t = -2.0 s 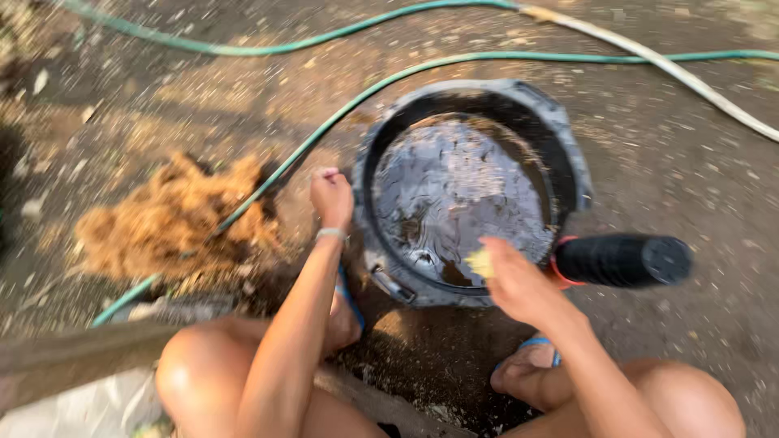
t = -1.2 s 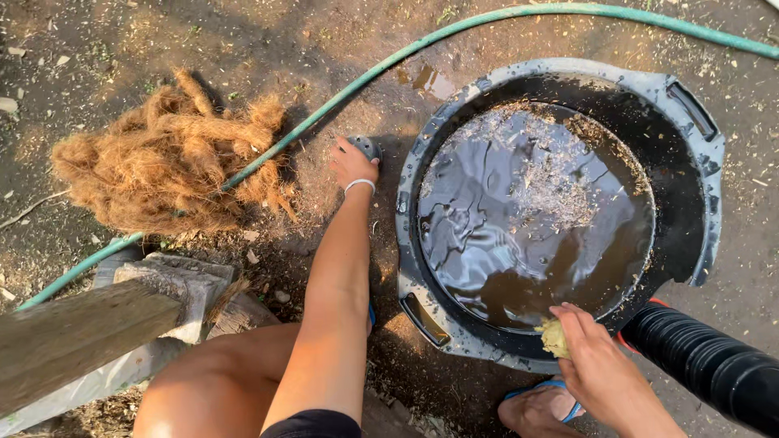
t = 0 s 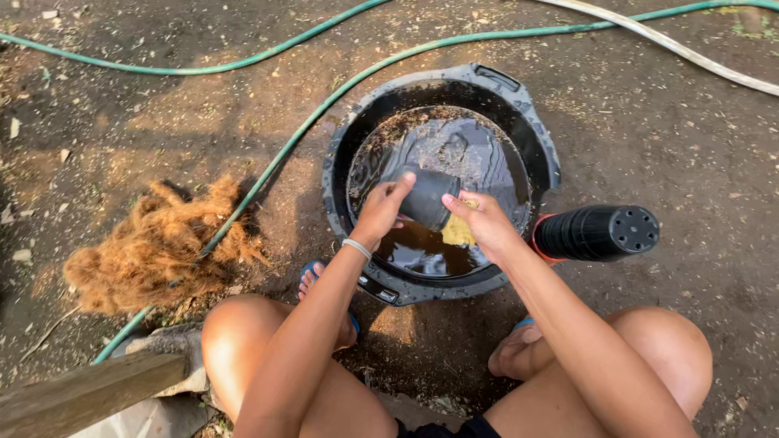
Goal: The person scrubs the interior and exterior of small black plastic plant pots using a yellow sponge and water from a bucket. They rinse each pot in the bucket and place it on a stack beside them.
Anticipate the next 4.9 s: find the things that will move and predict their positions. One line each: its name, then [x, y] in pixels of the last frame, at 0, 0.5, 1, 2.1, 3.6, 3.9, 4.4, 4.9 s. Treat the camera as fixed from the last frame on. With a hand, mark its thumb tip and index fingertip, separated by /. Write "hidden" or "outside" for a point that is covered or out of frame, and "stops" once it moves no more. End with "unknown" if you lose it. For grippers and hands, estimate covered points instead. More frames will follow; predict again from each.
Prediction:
small black plastic plant pot: [426, 197] [393, 197] [400, 227] [436, 203] [422, 142] [435, 137] [429, 153] [424, 156]
yellow sponge: [459, 226] [484, 208] [442, 237] [450, 190] [437, 152] [439, 153] [463, 147] [456, 146]
left hand: [400, 173]/[402, 190] [404, 204]/[369, 190] [417, 240]/[383, 207] [437, 193]/[440, 189] [404, 141]/[415, 126] [419, 143]/[436, 133] [402, 153]/[421, 141] [417, 149]/[431, 140]
right hand: [448, 199]/[441, 202] [479, 187]/[478, 199] [440, 247]/[449, 229] [443, 198]/[454, 184] [436, 169]/[442, 132] [438, 170]/[441, 142] [461, 154]/[475, 133] [462, 156]/[462, 127]

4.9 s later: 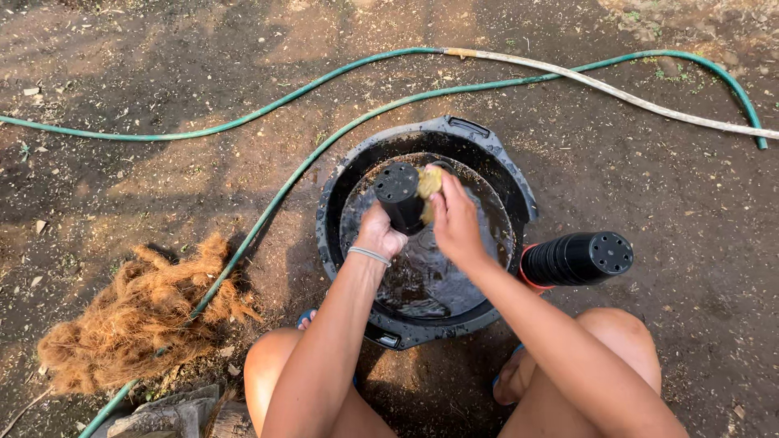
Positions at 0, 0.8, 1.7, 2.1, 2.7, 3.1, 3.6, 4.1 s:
small black plastic plant pot: [400, 197] [420, 214] [403, 196] [412, 202] [398, 192] [422, 199] [429, 173] [428, 188]
yellow sponge: [430, 185] [430, 194] [439, 191] [433, 193] [414, 213] [448, 190] [442, 187] [449, 165]
left hand: [394, 191]/[406, 182] [389, 186]/[405, 200] [365, 176]/[384, 193] [379, 173]/[391, 194] [358, 179]/[376, 195] [390, 176]/[405, 199] [422, 171]/[425, 179] [430, 197]/[434, 200]
right hand: [436, 193]/[434, 169] [431, 187]/[430, 173] [438, 190]/[440, 178] [432, 185]/[435, 173] [413, 213]/[414, 198] [446, 184]/[449, 168] [441, 186]/[440, 166] [446, 162]/[450, 149]

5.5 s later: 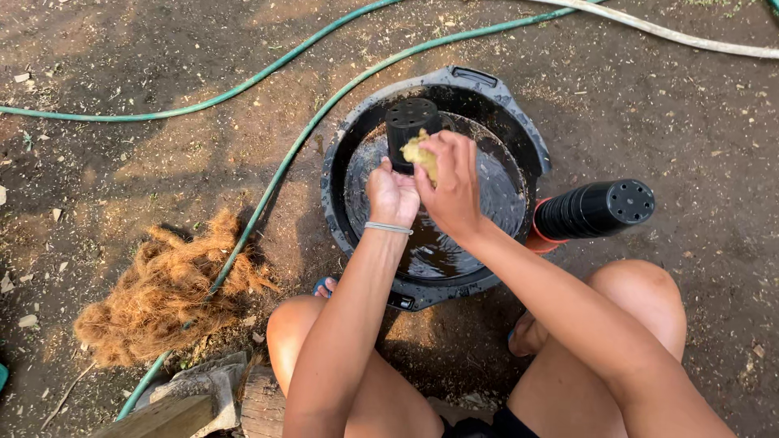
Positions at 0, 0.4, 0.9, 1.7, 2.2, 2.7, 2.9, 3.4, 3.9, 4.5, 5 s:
small black plastic plant pot: [413, 133] [399, 132] [422, 172] [424, 174] [409, 164] [371, 160] [389, 161] [429, 126] [409, 138] [402, 147] [419, 163]
yellow sponge: [421, 155] [409, 154] [440, 131] [427, 155] [442, 159] [441, 168] [429, 170] [462, 169] [439, 183] [464, 130] [440, 138]
left hand: [386, 156]/[404, 144] [390, 155]/[401, 140] [410, 156]/[423, 151] [407, 140]/[408, 154] [368, 143]/[380, 164] [327, 143]/[348, 159] [344, 140]/[358, 162] [427, 168]/[434, 158] [365, 129]/[403, 119] [362, 121]/[394, 123] [381, 131]/[410, 140]
right hand: [420, 167]/[425, 142] [408, 170]/[412, 148] [446, 130]/[436, 115] [422, 159]/[422, 145] [433, 148]/[438, 136] [435, 157]/[437, 149] [422, 162]/[423, 156] [458, 121]/[460, 144] [435, 150]/[443, 170] [447, 140]/[483, 103] [449, 155]/[431, 132]

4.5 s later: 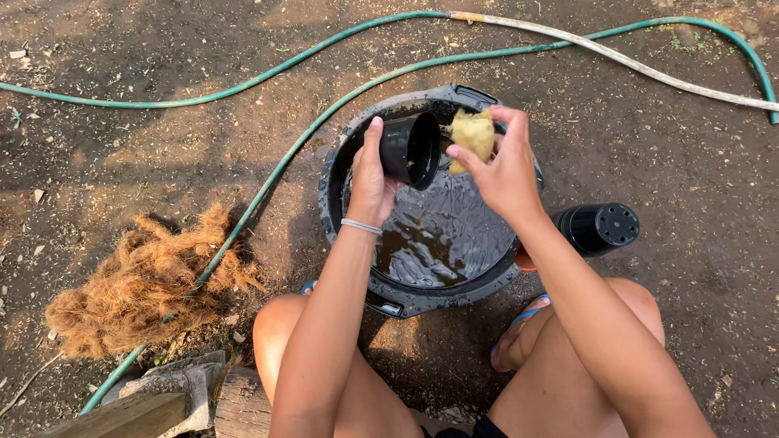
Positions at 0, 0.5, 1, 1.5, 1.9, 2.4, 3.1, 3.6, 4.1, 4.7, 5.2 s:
small black plastic plant pot: [409, 150] [424, 167] [408, 163] [415, 159] [417, 159] [418, 169] [413, 149] [417, 168] [408, 154] [413, 161] [425, 154]
yellow sponge: [471, 137] [449, 143] [422, 189] [431, 172] [458, 160] [433, 160] [453, 148] [435, 156] [432, 170] [427, 187] [465, 137]
left hand: [373, 121]/[403, 126] [391, 132]/[417, 144] [376, 129]/[390, 148] [387, 131]/[404, 128] [385, 136]/[410, 116] [398, 138]/[408, 133] [390, 128]/[410, 108] [396, 135]/[409, 136] [382, 131]/[401, 127] [393, 137]/[404, 134] [400, 142]/[415, 108]
right hand: [454, 146]/[491, 113] [455, 160]/[441, 136] [425, 198]/[416, 181] [439, 181]/[429, 160] [460, 163]/[455, 147] [440, 169]/[436, 150] [455, 150]/[451, 135] [444, 172]/[434, 144] [437, 176]/[432, 158] [427, 194]/[421, 183] [470, 139]/[462, 124]

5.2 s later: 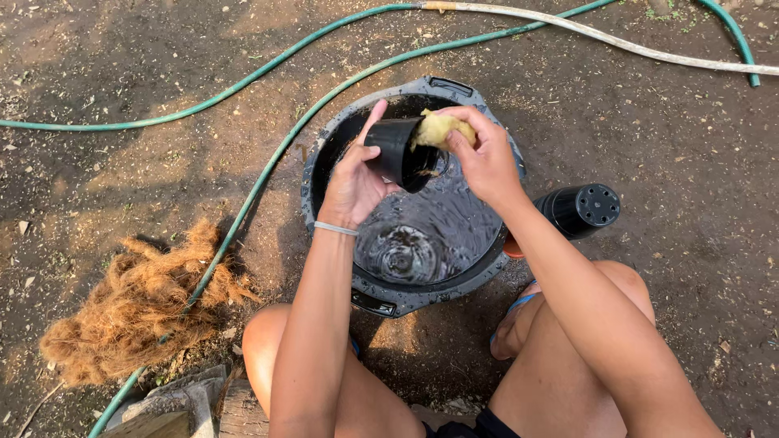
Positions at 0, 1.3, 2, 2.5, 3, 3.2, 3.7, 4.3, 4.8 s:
small black plastic plant pot: [400, 152] [403, 163] [418, 172] [416, 175] [419, 178] [408, 190] [422, 177] [418, 180] [414, 160]
yellow sponge: [441, 131] [404, 180] [403, 184] hidden hidden hidden hidden [413, 170] [425, 154]
left hand: [373, 142]/[386, 106] [370, 133]/[392, 128] [391, 143]/[414, 149] [393, 146]/[413, 150] [394, 149]/[418, 149] [391, 154]/[414, 157] [397, 152]/[422, 165] [392, 150]/[414, 162] [377, 141]/[412, 130]
right hand: [445, 133]/[436, 119] [407, 187]/[414, 185] [407, 188]/[402, 185] [412, 182]/[407, 176] [422, 174]/[420, 169] [408, 213]/[394, 201] [423, 179]/[427, 176] [412, 179]/[428, 172] [418, 161]/[439, 165]

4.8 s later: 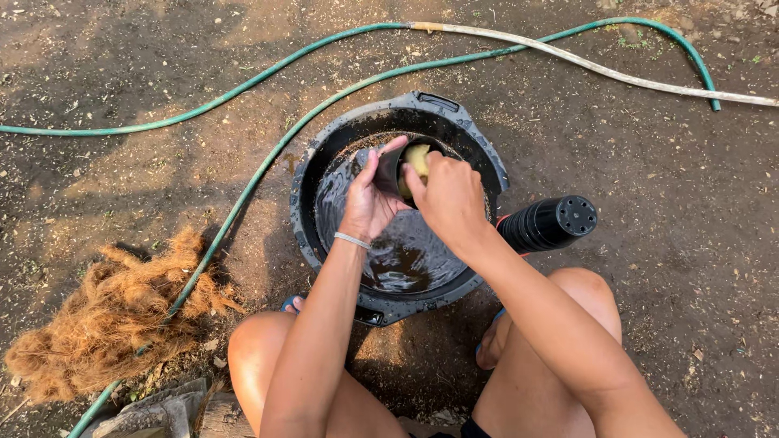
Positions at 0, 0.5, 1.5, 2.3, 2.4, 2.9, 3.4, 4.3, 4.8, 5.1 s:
small black plastic plant pot: [405, 170] [412, 175] [412, 181] [417, 192] [417, 188] [405, 183] [401, 180] [411, 180] [401, 195] [401, 206]
yellow sponge: [416, 164] [411, 168] [401, 175] [414, 187] [414, 182] [410, 181] [388, 196] [404, 178] [399, 186] [383, 222]
left hand: [370, 151]/[403, 141] [386, 146]/[413, 166] [378, 159]/[408, 154] [390, 162]/[418, 172] [396, 159]/[417, 185] [378, 147]/[397, 176] [377, 152]/[393, 175] [389, 156]/[406, 187] [387, 159]/[398, 184] [384, 163]/[397, 182]
right hand: [409, 171]/[429, 175] [405, 192]/[401, 177] [411, 192]/[411, 184] [418, 189]/[431, 188] [420, 181]/[430, 182] [422, 199]/[422, 186] [400, 198]/[391, 196] [413, 172]/[411, 171] [411, 182]/[409, 181] [392, 226]/[381, 215]

